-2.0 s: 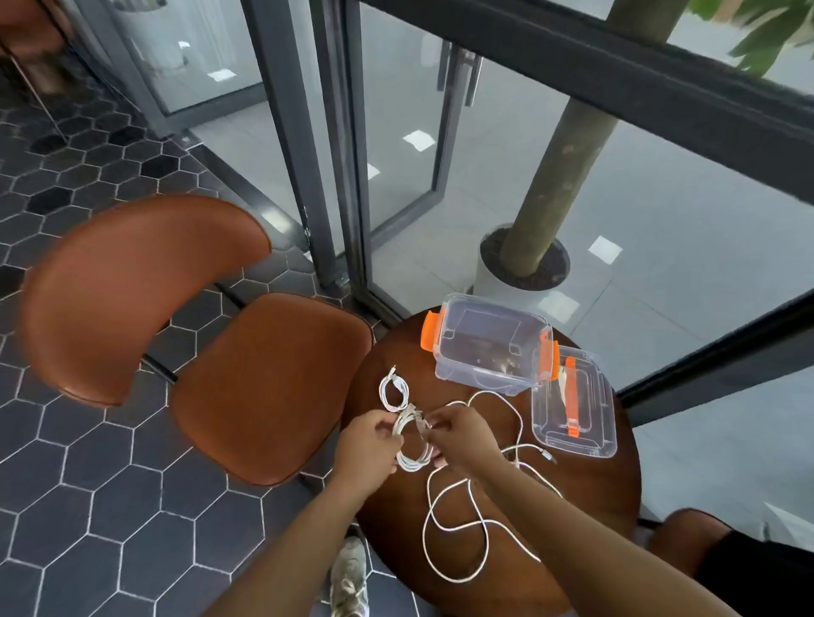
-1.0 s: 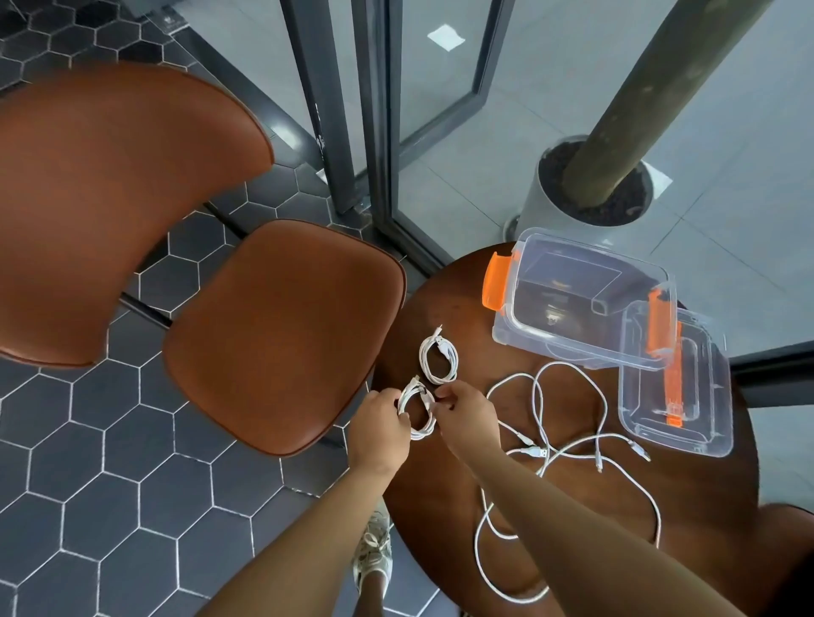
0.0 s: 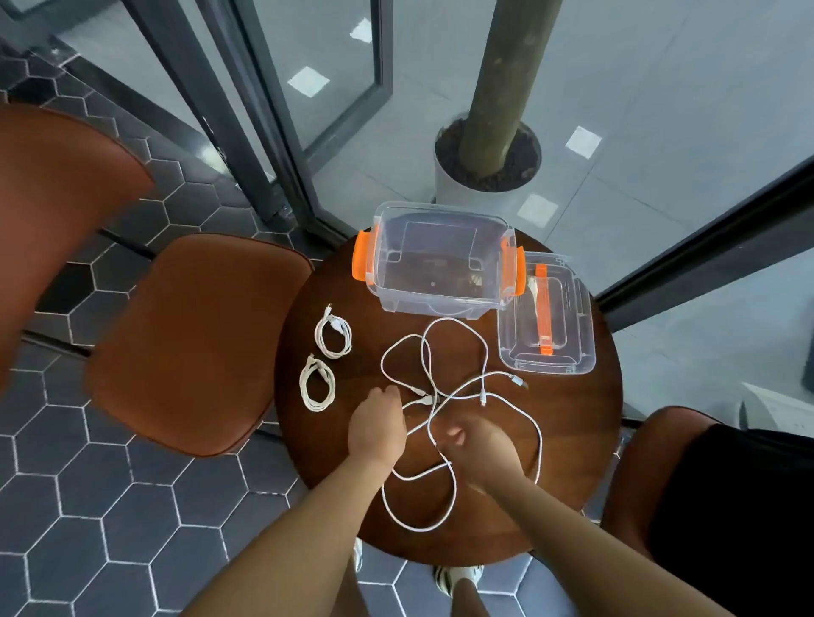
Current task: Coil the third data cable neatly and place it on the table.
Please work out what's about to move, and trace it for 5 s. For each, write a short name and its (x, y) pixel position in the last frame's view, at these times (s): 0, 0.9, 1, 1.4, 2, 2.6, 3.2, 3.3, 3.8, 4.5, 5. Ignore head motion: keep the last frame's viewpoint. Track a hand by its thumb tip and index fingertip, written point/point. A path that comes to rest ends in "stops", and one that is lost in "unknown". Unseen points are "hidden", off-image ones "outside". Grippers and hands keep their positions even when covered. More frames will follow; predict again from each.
white data cable: (422, 468) (430, 396) (442, 390) (457, 357) (425, 341) (405, 326) (382, 377) (373, 382) (400, 434) (383, 393) (369, 356)
left hand: (395, 407)/(395, 397) (400, 345)/(405, 340) (392, 303)/(407, 312) (367, 191)/(408, 212) (393, 230)/(448, 230) (423, 316)/(436, 356) (366, 352)/(388, 342) (355, 341)/(373, 339) (418, 429)/(444, 449) (361, 358)/(402, 347) (325, 304)/(362, 302)
right hand: (444, 441)/(446, 434) (465, 435)/(461, 436) (488, 421)/(484, 420) (519, 393)/(513, 380) (453, 364)/(440, 386) (431, 253)/(440, 277) (408, 421)/(404, 430) (411, 454)/(396, 459) (438, 364)/(458, 392) (413, 411)/(384, 396) (422, 424)/(423, 439)

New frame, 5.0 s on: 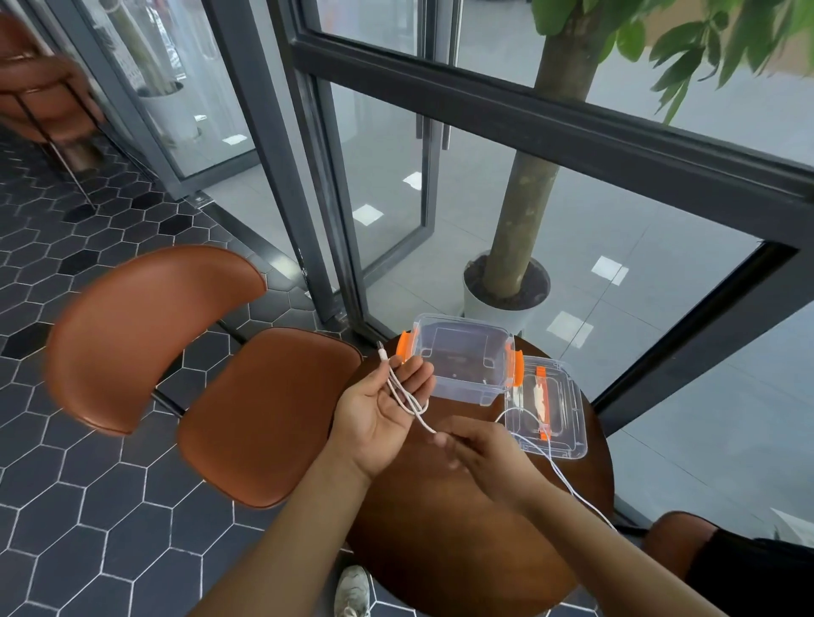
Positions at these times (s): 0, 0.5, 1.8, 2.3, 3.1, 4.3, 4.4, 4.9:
white data cable: (407, 398) (418, 444) (411, 403) (418, 434) (409, 428) (431, 399) (435, 399) (448, 399)
left hand: (388, 362)/(408, 360) (433, 420)/(445, 443) (400, 376)/(418, 372) (424, 398)/(438, 411) (423, 399)/(439, 414) (422, 373)/(437, 376) (428, 373)/(443, 375) (431, 385)/(441, 396)
right hand: (435, 436)/(435, 448) (456, 410)/(449, 409) (440, 423)/(430, 432) (446, 447)/(452, 450) (446, 373)/(446, 384) (450, 396)/(443, 402) (446, 404)/(445, 404) (466, 396)/(465, 396)

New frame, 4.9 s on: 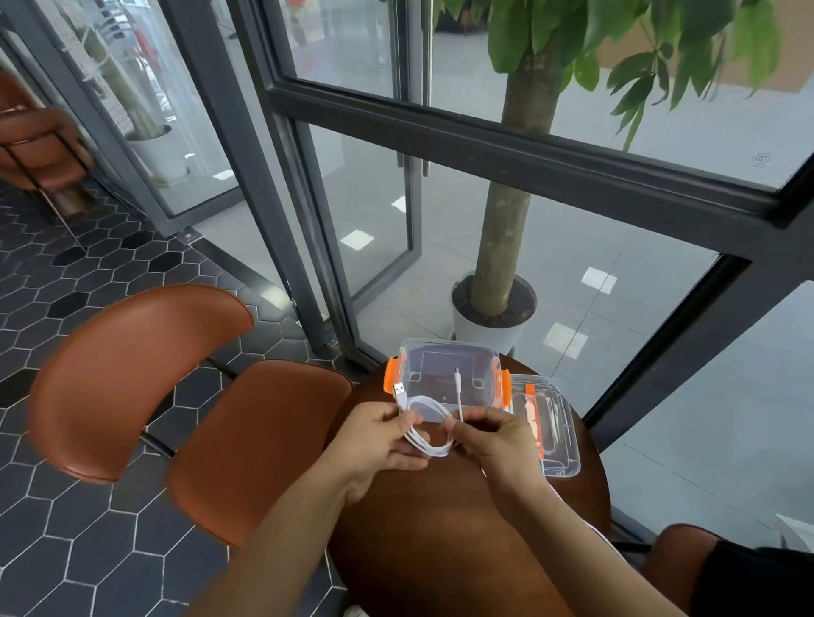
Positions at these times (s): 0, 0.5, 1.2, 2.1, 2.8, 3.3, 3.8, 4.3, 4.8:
white data cable: (429, 426) (436, 428) (436, 449) (449, 454) (452, 458) (446, 466) (445, 468) (422, 472) (393, 483)
left hand: (412, 414)/(422, 423) (416, 415)/(428, 423) (423, 437)/(433, 441) (438, 443)/(445, 449) (434, 440)/(443, 447) (437, 446)/(442, 460) (435, 449)/(449, 449) (403, 459)/(418, 447) (375, 479)/(378, 462)
right hand: (446, 423)/(445, 422) (453, 441)/(443, 450) (446, 428)/(439, 415) (474, 434)/(470, 434) (465, 442)/(467, 433) (449, 445)/(457, 428) (448, 443)/(444, 442) (428, 462)/(425, 453) (408, 474)/(402, 467)

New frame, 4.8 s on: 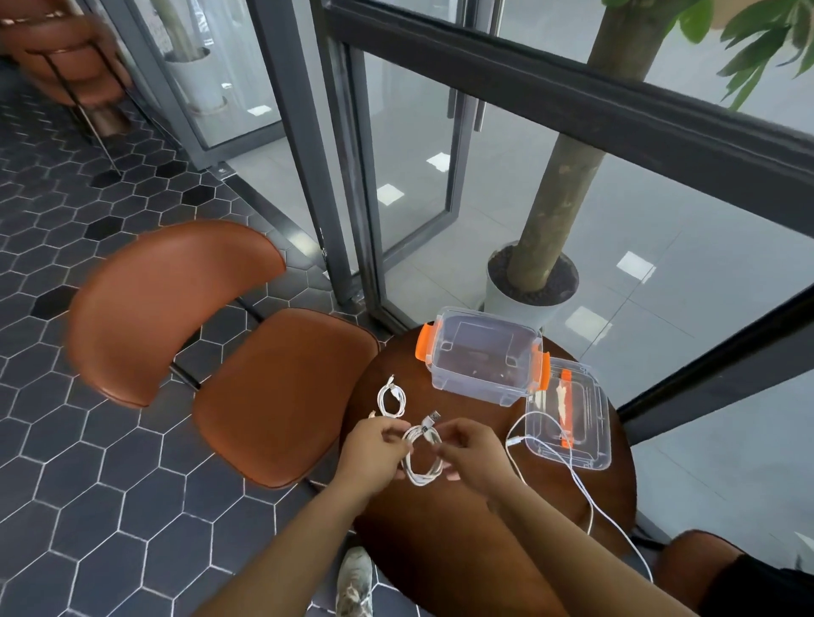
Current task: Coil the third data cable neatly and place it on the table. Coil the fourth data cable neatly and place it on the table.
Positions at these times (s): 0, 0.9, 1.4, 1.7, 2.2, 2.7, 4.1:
white data cable: (422, 454) (410, 450) (413, 432) (413, 439) stops
white data cable: (571, 468) (571, 468) (571, 468) (571, 468) (571, 468) (546, 448) (530, 427)
left hand: (406, 448)/(410, 431) (396, 458)/(397, 444) (421, 447)/(415, 441) (426, 454)/(417, 445) (446, 457)/(441, 435) (525, 444)/(515, 433) (536, 401)/(556, 407)
right hand: (439, 449)/(434, 441) (420, 441)/(416, 436) (427, 430)/(422, 426) (427, 436)/(424, 432) (480, 457)/(475, 450) (560, 454)/(554, 440) (543, 431)/(542, 428)

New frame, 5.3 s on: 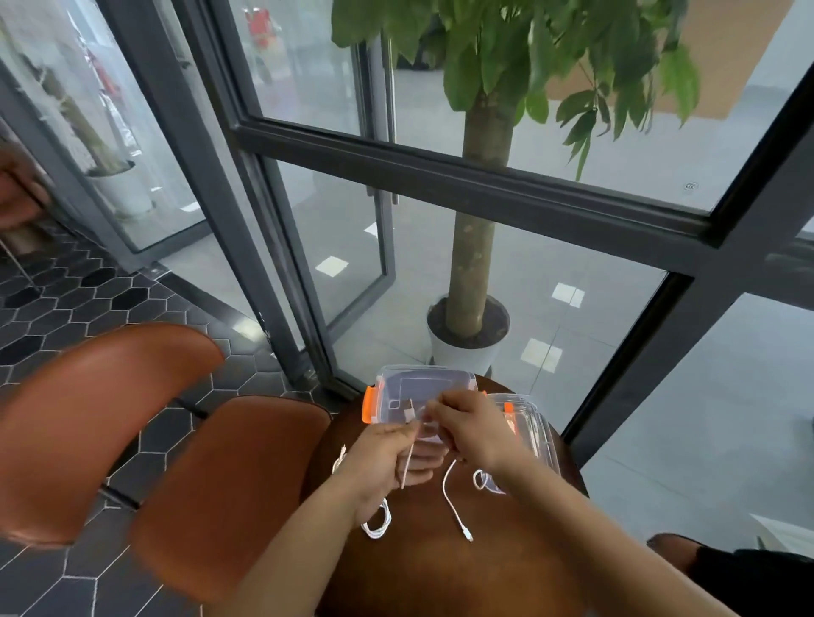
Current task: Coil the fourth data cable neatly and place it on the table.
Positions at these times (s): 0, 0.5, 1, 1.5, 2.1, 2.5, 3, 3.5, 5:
white data cable: (411, 452) (381, 425) (378, 448) (382, 471) (381, 434) (372, 437) (392, 462) (383, 423) (375, 435)
left hand: (418, 422)/(438, 439) (368, 396)/(394, 385) (379, 414)/(407, 422) (397, 443)/(413, 459) (369, 404)/(393, 400) (360, 399)/(379, 408) (400, 437)/(425, 455) (372, 405)/(402, 404) (366, 395)/(403, 403)
right hand: (429, 405)/(434, 431) (405, 488)/(397, 480) (434, 455)/(443, 460) (390, 397)/(406, 416) (404, 468)/(399, 463) (423, 476)/(433, 494) (398, 400)/(412, 421) (380, 431)/(379, 413) (389, 409)/(383, 409)

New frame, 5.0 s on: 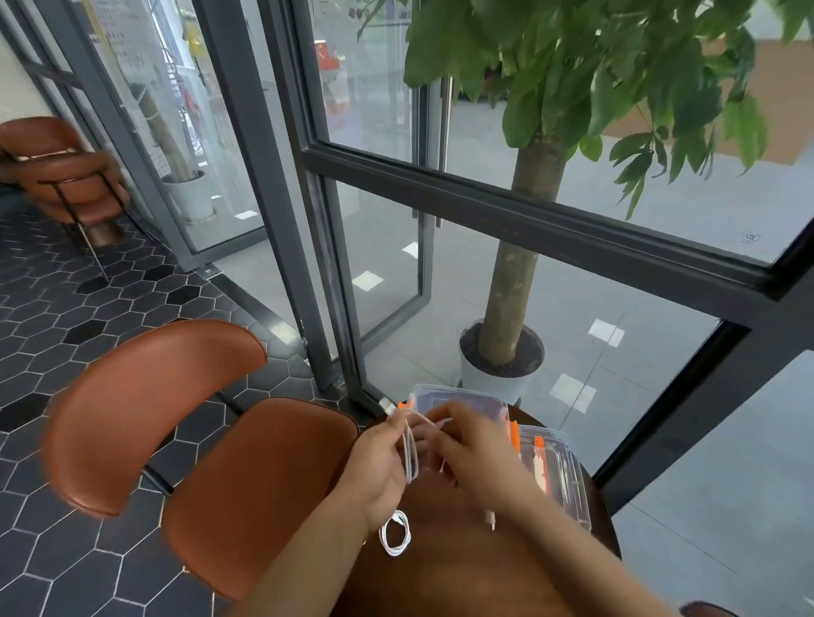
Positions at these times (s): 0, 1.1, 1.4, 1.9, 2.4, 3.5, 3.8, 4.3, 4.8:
white data cable: (410, 449) (427, 439) (442, 445) (468, 437) (455, 439) (467, 447) (466, 449) (458, 467) (463, 460)
left hand: (407, 409)/(440, 421) (419, 404)/(438, 433) (443, 405)/(465, 437) (471, 435)/(471, 432) (441, 433)/(452, 446) (458, 441)/(467, 455) (455, 439)/(464, 452) (451, 460)/(455, 475) (450, 462)/(453, 477)
right hand: (428, 425)/(422, 424) (447, 443)/(434, 459) (454, 452)/(450, 455) (487, 446)/(482, 449) (492, 460)/(504, 453) (488, 465)/(487, 442) (473, 451)/(476, 417) (474, 453)/(473, 431) (499, 454)/(499, 444)

